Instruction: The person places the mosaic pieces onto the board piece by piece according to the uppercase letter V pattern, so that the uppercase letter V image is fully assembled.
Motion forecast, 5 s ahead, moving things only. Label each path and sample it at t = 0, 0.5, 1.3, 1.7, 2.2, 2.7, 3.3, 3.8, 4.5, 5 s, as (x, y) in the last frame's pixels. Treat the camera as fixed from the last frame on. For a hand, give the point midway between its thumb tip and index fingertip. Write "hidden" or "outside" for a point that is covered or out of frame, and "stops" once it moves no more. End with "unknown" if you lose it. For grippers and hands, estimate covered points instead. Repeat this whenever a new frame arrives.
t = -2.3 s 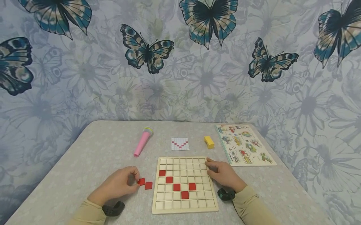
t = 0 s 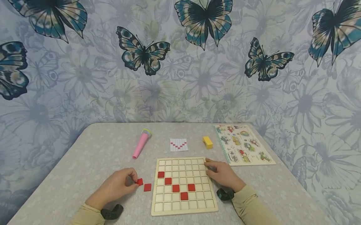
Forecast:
red square mosaic tile: (140, 182) (141, 182) (176, 177) (195, 178) (198, 180) stops
left hand: (132, 184) (135, 183) (170, 177) (190, 179) (193, 181) (190, 179) (143, 182) (143, 188) (142, 187) (141, 184)

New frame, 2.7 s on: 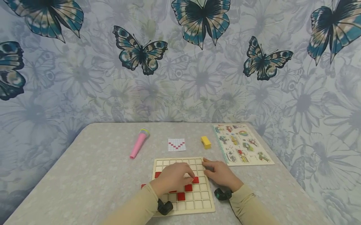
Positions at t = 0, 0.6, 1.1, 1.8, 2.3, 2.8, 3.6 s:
red square mosaic tile: (144, 187) (144, 187) (143, 188) (143, 187) (143, 185) (143, 185) (163, 178)
left hand: (187, 180) (140, 183) (140, 188) (139, 187) (138, 185) (139, 185) (158, 178)

